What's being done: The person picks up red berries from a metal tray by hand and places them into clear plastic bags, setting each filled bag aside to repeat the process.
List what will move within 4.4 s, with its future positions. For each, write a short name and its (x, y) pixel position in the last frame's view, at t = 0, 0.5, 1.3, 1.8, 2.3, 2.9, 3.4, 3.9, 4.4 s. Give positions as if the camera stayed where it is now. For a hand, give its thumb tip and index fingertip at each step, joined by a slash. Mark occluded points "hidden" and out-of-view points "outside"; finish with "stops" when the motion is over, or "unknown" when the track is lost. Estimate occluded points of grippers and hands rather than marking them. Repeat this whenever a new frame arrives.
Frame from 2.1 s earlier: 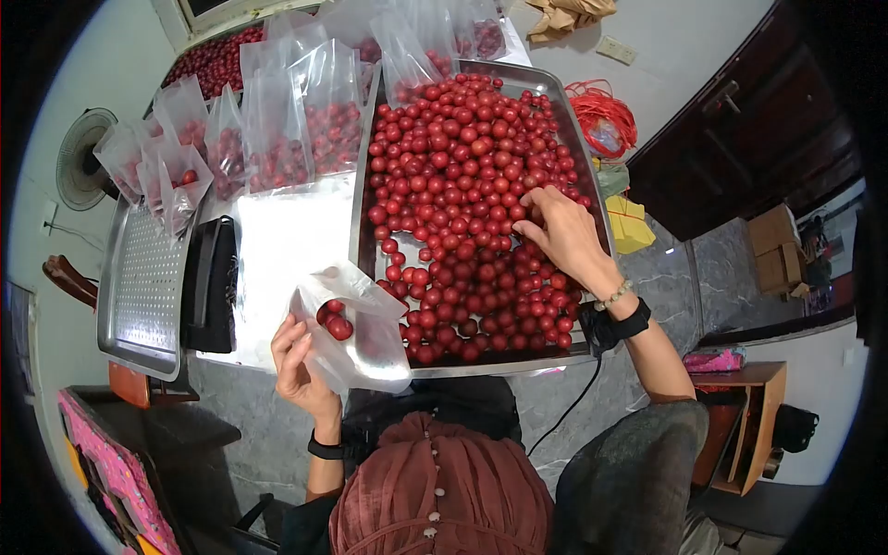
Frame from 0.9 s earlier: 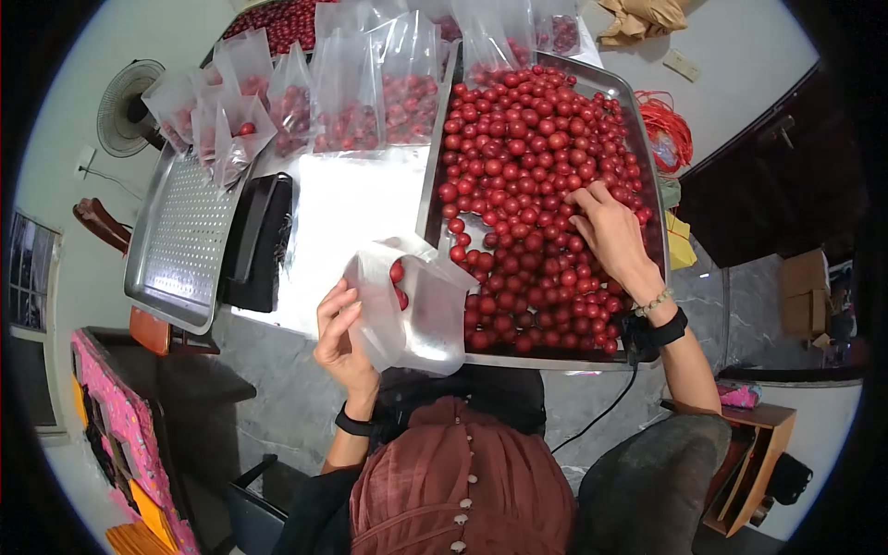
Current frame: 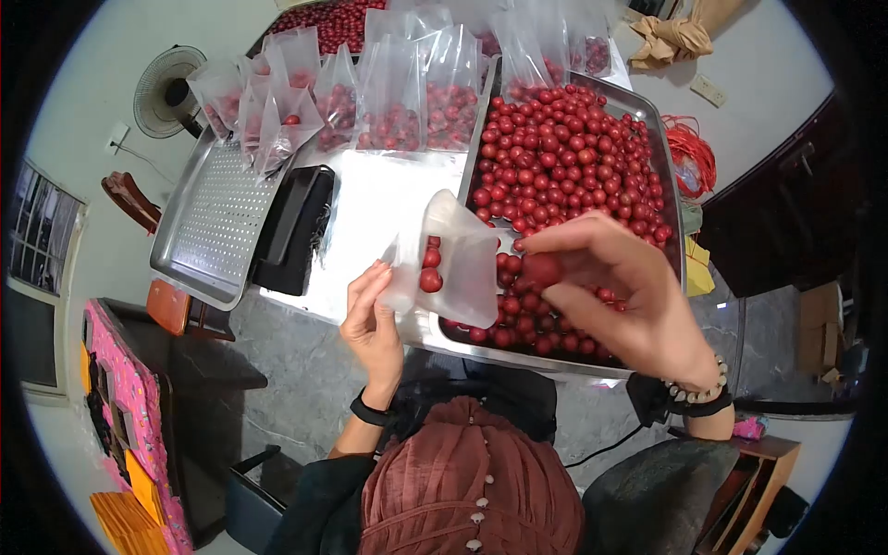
clear plastic bag: (443, 264) (428, 261) (415, 234) (402, 205) (401, 196) (425, 234) (437, 268) (437, 272) (447, 277)
left hand: (387, 291)/(390, 271) (392, 301)/(395, 278) (356, 270)/(361, 261) (348, 245)/(355, 238) (341, 238)/(347, 228) (387, 273)/(387, 253) (398, 294)/(398, 269) stops
right hand: (558, 295)/(539, 246) (443, 282)/(459, 276) (428, 221)/(402, 223) (447, 206)/(444, 202) (450, 189)/(452, 190) (468, 219)/(466, 216) (561, 252)/(554, 240) (617, 244)/(613, 230) (609, 244)/(607, 226)

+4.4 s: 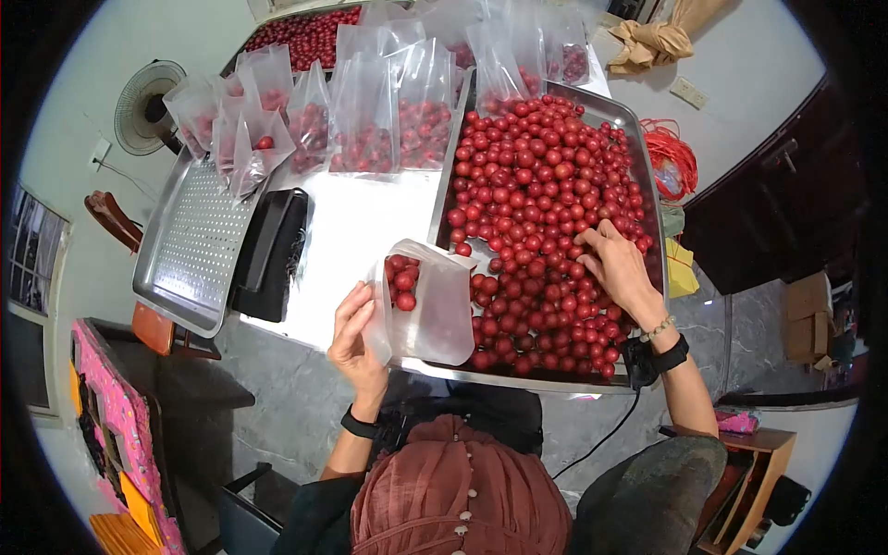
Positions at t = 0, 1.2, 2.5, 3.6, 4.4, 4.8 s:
clear plastic bag: (422, 302) (407, 277) (402, 294) (407, 305) (411, 308) (421, 308)
right hand: (588, 260)/(585, 242) (436, 275)/(429, 264) (594, 276)/(593, 266) (582, 283)/(584, 264) (596, 265)/(603, 243) (596, 263)/(600, 243)

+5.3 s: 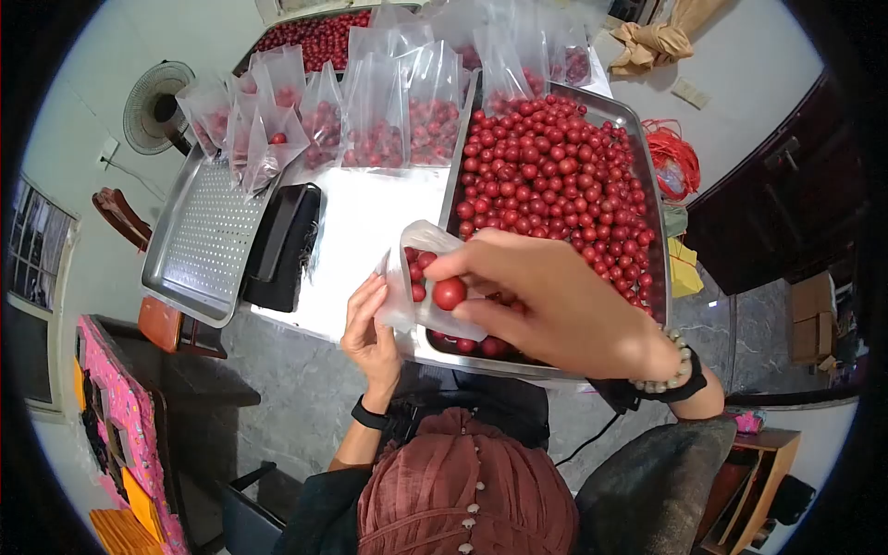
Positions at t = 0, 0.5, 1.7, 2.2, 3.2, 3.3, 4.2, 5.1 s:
clear plastic bag: (423, 280) (406, 268) (432, 292) (432, 297) (435, 297) (435, 297) (436, 297) (401, 294)
right hand: (469, 309)/(444, 271) (444, 292)/(447, 286) (635, 258)/(641, 247) (628, 258)/(639, 248) (613, 255)/(634, 247) (612, 257)/(633, 248) (543, 320)/(535, 276) (414, 318)/(416, 301)

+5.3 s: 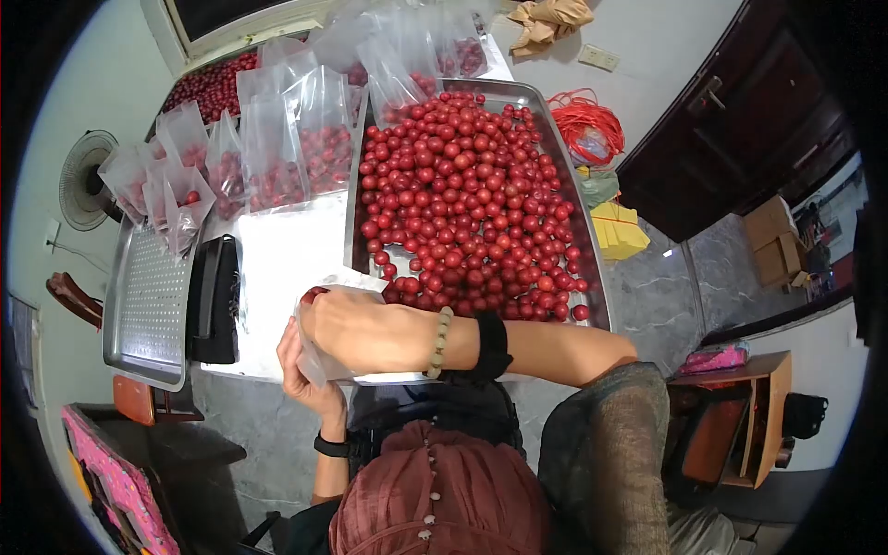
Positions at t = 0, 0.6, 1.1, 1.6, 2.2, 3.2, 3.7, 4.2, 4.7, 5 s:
clear plastic bag: (327, 319) (348, 328) (350, 326) (348, 328) (334, 325) (332, 325) (324, 322) (350, 326) (350, 329) (342, 330)
red berry: hidden hidden hidden (540, 199) (351, 350) hidden hidden hidden hidden hidden
left hand: (307, 352)/(298, 332) (306, 351)/(296, 327) (308, 353)/(307, 331) (305, 348)/(306, 332) (309, 354)/(301, 334) (309, 355)/(310, 354) (310, 356)/(308, 352) (311, 356)/(306, 349) (324, 363)/(313, 351) (315, 363)/(311, 354)
right hand: (339, 342)/(333, 326) (493, 244)/(492, 237) (529, 214)/(539, 194) (535, 209)/(542, 193) (372, 366)/(352, 337) (334, 342)/(322, 334) (342, 329)/(339, 320) (411, 322)/(384, 314) (531, 231)/(537, 209) (530, 231)/(536, 210)

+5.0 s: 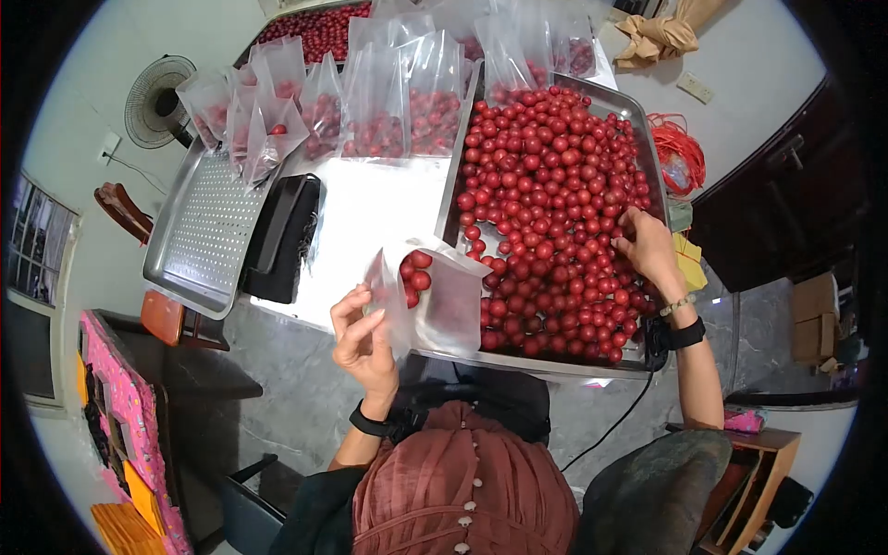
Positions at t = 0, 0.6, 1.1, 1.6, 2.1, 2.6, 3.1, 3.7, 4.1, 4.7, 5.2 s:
clear plastic bag: (426, 296) (419, 292) (393, 284) (399, 272) (390, 251) (370, 216) (425, 264) (427, 282) stops
red berry: (620, 232) (500, 300) hidden hidden hidden hidden hidden hidden hidden hidden hidden
left hand: (389, 322)/(387, 313) (374, 316)/(375, 304) (377, 313)/(375, 302) (369, 303)/(365, 291) (343, 283)/(343, 271) (325, 255)/(328, 243) (379, 291)/(358, 263) (380, 300)/(381, 285) stops
right hand: (618, 242)/(627, 223) (520, 324)/(489, 279) (412, 309)/(409, 292) (423, 283)/(417, 266) (460, 244)/(442, 220) (437, 201)/(435, 190) (474, 234)/(464, 231) (483, 251)/(474, 245) (593, 246)/(596, 241) (615, 207)/(621, 191) (615, 250)/(625, 241)

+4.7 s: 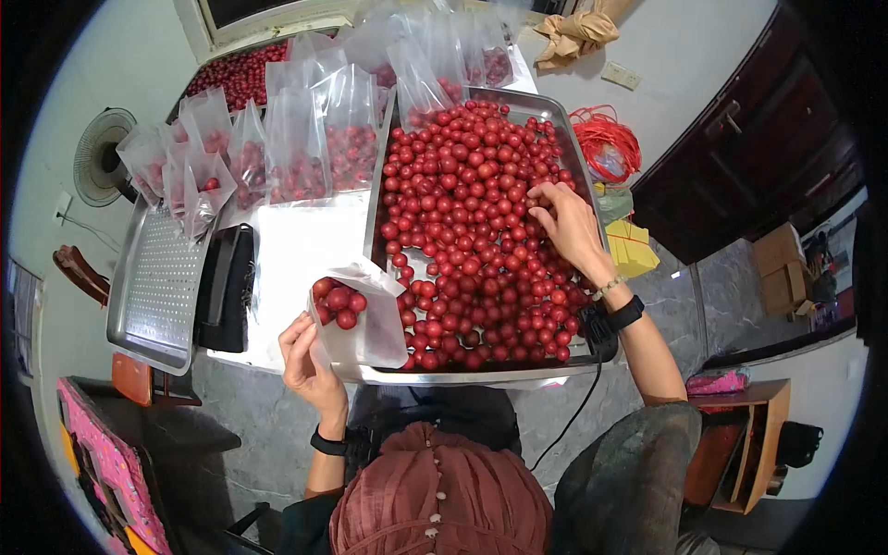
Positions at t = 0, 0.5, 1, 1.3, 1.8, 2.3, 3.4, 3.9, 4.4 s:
clear plastic bag: (357, 315) (357, 315) (359, 315) (357, 314) (354, 314) (362, 310) (334, 271) (314, 256) (326, 261)
red berry: hidden hidden hidden hidden hidden (480, 273) (343, 277) (344, 266) (349, 267)
left hand: (317, 341)/(316, 326) (318, 339)/(316, 326) (316, 339)/(317, 326) (315, 339)/(315, 323) (318, 338)/(312, 322) (316, 338)/(315, 321) (293, 319)/(288, 302) (281, 298)/(281, 283) (305, 312)/(308, 299)
right hand: (535, 211)/(540, 194) (544, 252)/(553, 242) (531, 230)/(548, 229) (530, 228)/(547, 232) (534, 236)/(552, 235) (490, 299)/(479, 252) (347, 249)/(343, 232) (361, 241)/(355, 234) (374, 242)/(369, 232)

